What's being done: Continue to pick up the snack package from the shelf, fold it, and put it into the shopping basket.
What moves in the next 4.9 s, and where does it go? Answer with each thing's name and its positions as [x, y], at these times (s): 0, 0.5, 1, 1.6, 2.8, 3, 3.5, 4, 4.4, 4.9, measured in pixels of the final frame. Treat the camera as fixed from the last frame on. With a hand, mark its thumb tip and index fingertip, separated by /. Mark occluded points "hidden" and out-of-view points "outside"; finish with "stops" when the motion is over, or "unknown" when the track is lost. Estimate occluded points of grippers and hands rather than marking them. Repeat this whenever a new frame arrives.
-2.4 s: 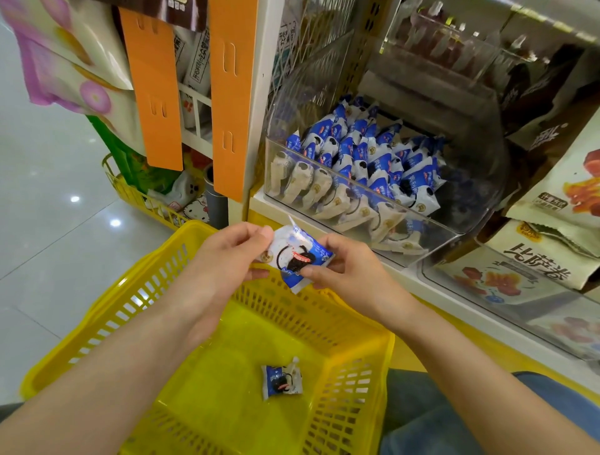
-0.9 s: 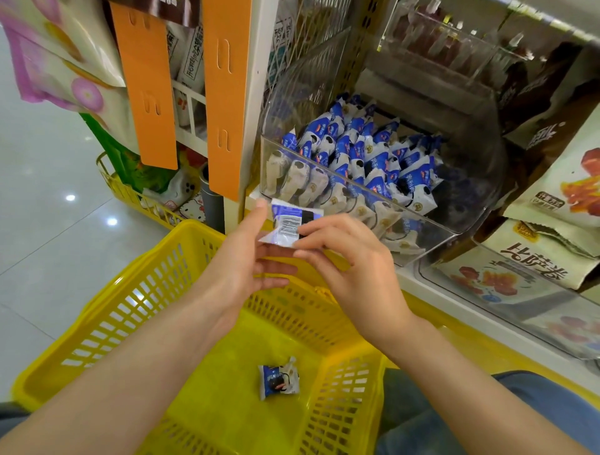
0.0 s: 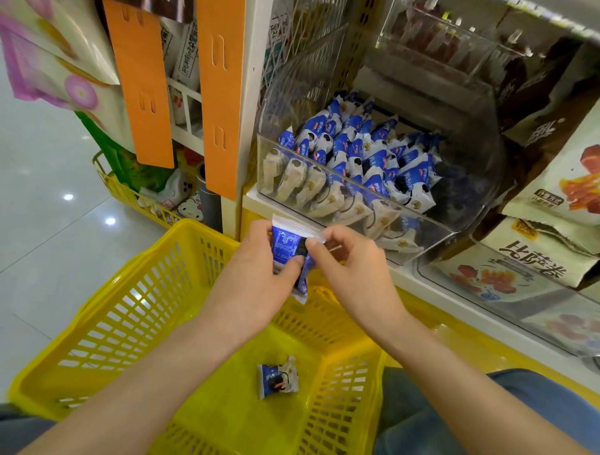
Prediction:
blue and white cookie packet: [293, 251] [297, 261] [291, 261] [295, 252] [292, 221] [309, 208] [295, 138] [234, 106] [241, 96] [272, 116]
blue and white cookie packet: hidden hidden hidden hidden hidden hidden hidden [338, 99] [352, 89] [356, 151]
left hand: [302, 252]/[286, 224] [298, 246]/[289, 229] [281, 230]/[285, 231] [278, 241]/[296, 230] [303, 232]/[294, 216] [301, 211]/[301, 206] [285, 143]/[286, 136] [231, 111]/[223, 101] [237, 102]/[233, 96] [266, 121]/[268, 118]
right hand: [306, 237]/[309, 252] [301, 237]/[307, 258] [289, 247]/[287, 238] [301, 233]/[290, 227] [293, 243]/[296, 229] [316, 218]/[306, 214] [360, 102]/[352, 99] [327, 106]/[343, 121] [359, 70]/[360, 80] [366, 125]/[378, 124]

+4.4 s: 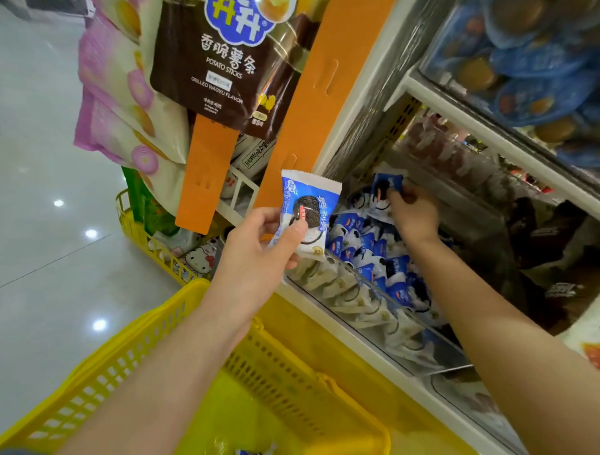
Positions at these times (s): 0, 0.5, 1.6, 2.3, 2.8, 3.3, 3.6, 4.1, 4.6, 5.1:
blue and white cookie packet: [307, 212] [332, 234] [363, 200] hidden hidden hidden hidden hidden hidden hidden
blue and white cookie packet: [384, 195] [384, 254] [386, 252] [393, 269] [394, 306] [366, 359] [344, 373] [345, 396] [359, 351] [356, 371]
left hand: [303, 216]/[300, 210] [328, 240]/[325, 232] [363, 259]/[350, 272] [362, 269]/[366, 265] [391, 345]/[369, 271] [364, 345]/[360, 325] [327, 319]/[332, 337] [329, 328]/[322, 350] [342, 351]/[329, 324] [329, 317]/[338, 326]
right hand: [394, 184]/[392, 189] [398, 237]/[407, 234] [353, 199]/[364, 200] [385, 237]/[386, 238] [368, 298]/[369, 291] [348, 320]/[348, 316] [338, 326]/[338, 325] [338, 343]/[340, 342] [369, 315]/[371, 324] [331, 358]/[330, 340]

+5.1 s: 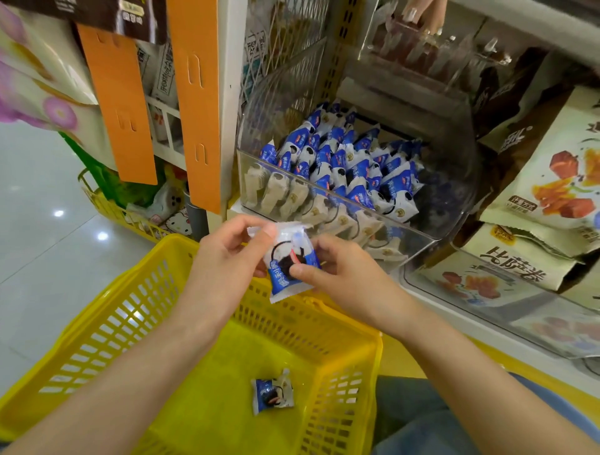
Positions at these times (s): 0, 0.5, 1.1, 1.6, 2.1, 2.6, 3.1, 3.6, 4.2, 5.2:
blue and white cookie packet: [289, 260] [280, 280] [292, 245] [267, 236] [282, 250] [279, 260] [288, 258] [274, 238] [248, 179] [231, 142]
left hand: [271, 225]/[280, 230] [285, 236]/[286, 252] [258, 229]/[277, 260] [257, 224]/[270, 224] [293, 253]/[281, 224] [272, 241]/[285, 232] [272, 247]/[293, 228] [288, 234]/[290, 218] [266, 180]/[268, 170] [260, 152]/[255, 141]
right hand: [285, 265]/[287, 252] [287, 243]/[287, 256] [301, 229]/[301, 228] [297, 226]/[293, 220] [289, 240]/[289, 240] [281, 245]/[283, 238] [291, 239]/[295, 234] [269, 255]/[295, 195] [318, 145]/[313, 119] [324, 119]/[333, 119]

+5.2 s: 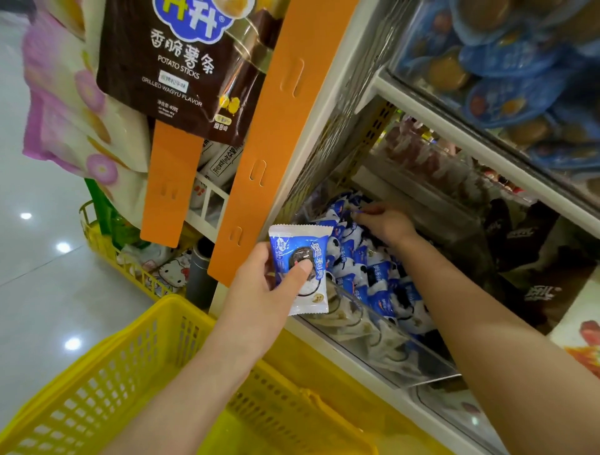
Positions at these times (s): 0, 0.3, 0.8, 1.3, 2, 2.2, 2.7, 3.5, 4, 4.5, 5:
blue and white cookie packet: [301, 267] [293, 265] [309, 300] [323, 298] [373, 215] [365, 217] [353, 208] [345, 210] hidden hidden hidden
blue and white cookie packet: [355, 216] [369, 202] [341, 334] [329, 363] [307, 284] [305, 279] [307, 270] [310, 276] [310, 321] [311, 344] [307, 365]
left hand: [306, 257]/[301, 244] [296, 249]/[296, 244] [308, 281]/[330, 274] [329, 286]/[353, 282] [311, 280]/[311, 263] [309, 275]/[308, 259] [314, 267]/[308, 248] [316, 274]/[311, 252] [310, 309]/[318, 293] [317, 337]/[335, 318] [310, 321]/[326, 331]
right hand: [350, 211]/[357, 211] [389, 184]/[392, 185] [352, 283]/[343, 276] [333, 279]/[324, 280] [385, 202]/[386, 209] [371, 206]/[372, 221] [347, 211]/[354, 203] [347, 200]/[347, 198] [327, 283]/[327, 264] [320, 327]/[318, 315] [318, 341]/[318, 316]

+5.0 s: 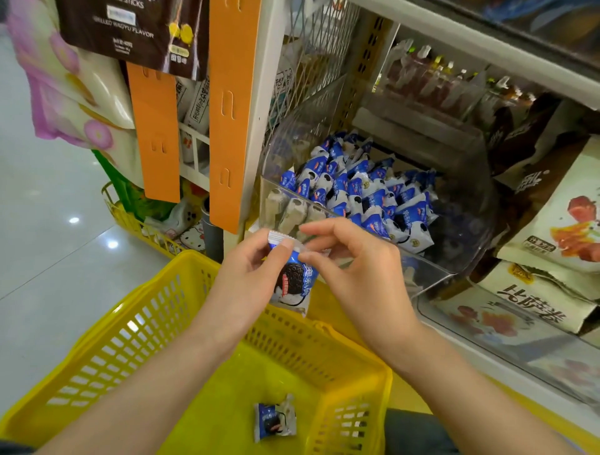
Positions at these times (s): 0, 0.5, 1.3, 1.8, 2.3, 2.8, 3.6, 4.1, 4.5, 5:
blue and white cookie packet: [292, 274] [294, 250] [284, 250] [287, 271] [299, 248] [277, 225] [284, 244] [291, 256] [292, 258] [287, 255]
left hand: [292, 237]/[307, 245] [303, 264]/[285, 237] [273, 226]/[282, 232] [285, 238]/[290, 255] [265, 234]/[278, 262] [272, 234]/[284, 234] [270, 250]/[267, 217] [298, 258]/[288, 232] [289, 253]/[299, 227] [271, 243]/[296, 256]
right hand: [299, 253]/[295, 229] [317, 236]/[310, 212] [281, 261]/[293, 220] [289, 245]/[287, 249] [312, 226]/[309, 227] [276, 264]/[274, 254] [300, 238]/[297, 222] [292, 242]/[293, 232] [296, 240]/[298, 235] [282, 249]/[289, 228]

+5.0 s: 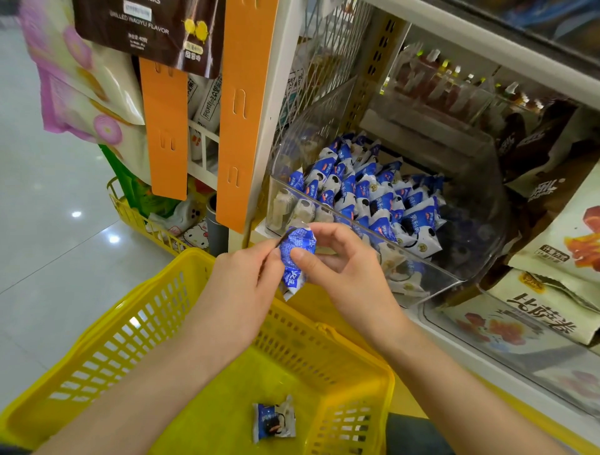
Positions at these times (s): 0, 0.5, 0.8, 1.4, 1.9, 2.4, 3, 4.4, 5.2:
blue and white cookie packet: [296, 257] [301, 246] [295, 246] [311, 224] [286, 185] [281, 186] [273, 201] [370, 161] hidden
blue and white cookie packet: hidden hidden hidden hidden [370, 159] [375, 152] [315, 237] [263, 199] [290, 236]
left hand: [280, 244]/[305, 258] [319, 261]/[313, 232] [286, 238]/[305, 228] [316, 227]/[322, 208] [285, 178]/[290, 170] [279, 171]/[290, 177] [260, 185]/[295, 188] [268, 182]/[266, 179] [294, 213]/[298, 204]
right hand: [290, 250]/[299, 229] [301, 238]/[305, 214] [320, 224]/[307, 213] [330, 206]/[329, 204] [363, 159]/[373, 175] [373, 137]/[378, 139] [317, 208]/[321, 203] [361, 167]/[377, 177] [308, 174]/[312, 194]

